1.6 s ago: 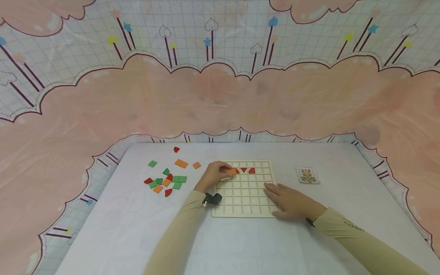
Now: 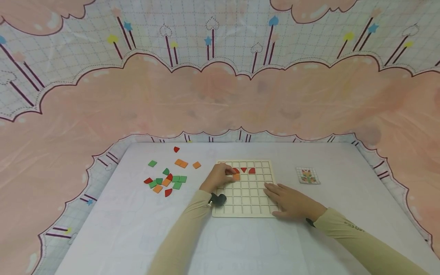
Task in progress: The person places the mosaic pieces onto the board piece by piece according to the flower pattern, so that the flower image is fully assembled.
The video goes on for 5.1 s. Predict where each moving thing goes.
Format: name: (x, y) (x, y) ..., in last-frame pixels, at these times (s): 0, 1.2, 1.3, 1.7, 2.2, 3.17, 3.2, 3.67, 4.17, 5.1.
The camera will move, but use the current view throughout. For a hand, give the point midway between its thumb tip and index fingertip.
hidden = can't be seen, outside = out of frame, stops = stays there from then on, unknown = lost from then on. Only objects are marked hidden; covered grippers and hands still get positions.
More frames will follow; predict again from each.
orange square tile: (197, 165) (197, 165) (197, 165) (197, 165) (200, 167) (204, 169) (205, 168) (220, 169) (239, 173) (244, 177)
left hand: (232, 178) (194, 162) (193, 163) (193, 165) (196, 167) (200, 169) (201, 169) (217, 170) (235, 174) (239, 177)

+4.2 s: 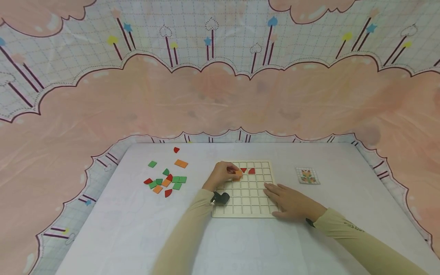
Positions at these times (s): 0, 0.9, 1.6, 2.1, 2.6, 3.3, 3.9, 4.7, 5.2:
orange square tile: (179, 163) (179, 163) (179, 163) (179, 163) (179, 162) (191, 168) (191, 169) (196, 166) (218, 169)
orange square tile: (184, 164) (184, 164) (184, 164) (184, 164) (184, 164) (197, 167) stops
left hand: (235, 174) (239, 177) (229, 172) (193, 157) (175, 160) (184, 168) (186, 170) (192, 168) (214, 170)

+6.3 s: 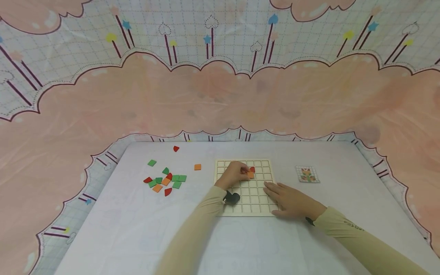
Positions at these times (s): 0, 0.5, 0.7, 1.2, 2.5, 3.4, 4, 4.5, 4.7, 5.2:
orange square tile: (197, 167) (197, 167) (197, 167) (197, 167) (198, 168) (198, 167) (211, 172) (231, 177) (239, 179) (245, 182)
left hand: (246, 176) (244, 175) (245, 175) (242, 172) (194, 166) (194, 168) (207, 173) (227, 178) (234, 180) (241, 183)

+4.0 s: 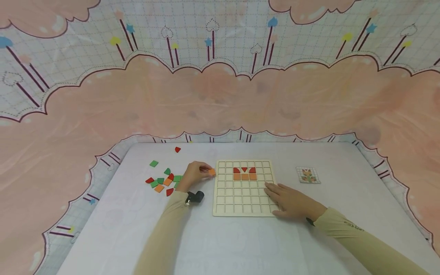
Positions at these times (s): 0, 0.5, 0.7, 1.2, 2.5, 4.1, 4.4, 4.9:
orange square tile: (212, 172) (232, 177) (239, 179) (246, 182) stops
green quarter-circle tile: hidden hidden hidden hidden hidden (178, 170) (186, 170) (190, 170)
left hand: (208, 173) (228, 178) (235, 180) (242, 183) (222, 178) (174, 169) (182, 168) (187, 171)

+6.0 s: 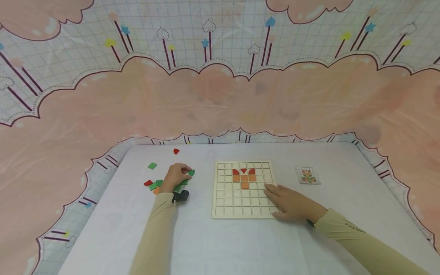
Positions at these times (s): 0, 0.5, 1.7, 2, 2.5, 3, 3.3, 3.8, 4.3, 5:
green quarter-circle tile: (191, 173) (203, 172) (250, 181) (253, 182) stops
left hand: (187, 174) (199, 173) (245, 183) (249, 184) (249, 185) (247, 185) (246, 184) (228, 177) (184, 171) (153, 180)

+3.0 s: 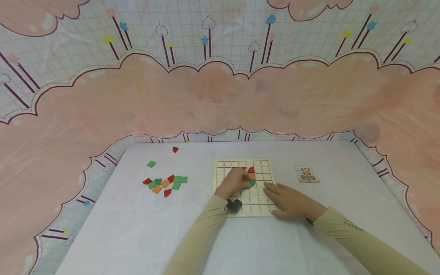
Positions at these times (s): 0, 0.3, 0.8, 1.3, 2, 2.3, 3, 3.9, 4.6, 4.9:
left hand: (247, 184) (246, 183) (227, 176) (184, 170) (152, 180) (153, 181) (156, 179) (159, 179) stops

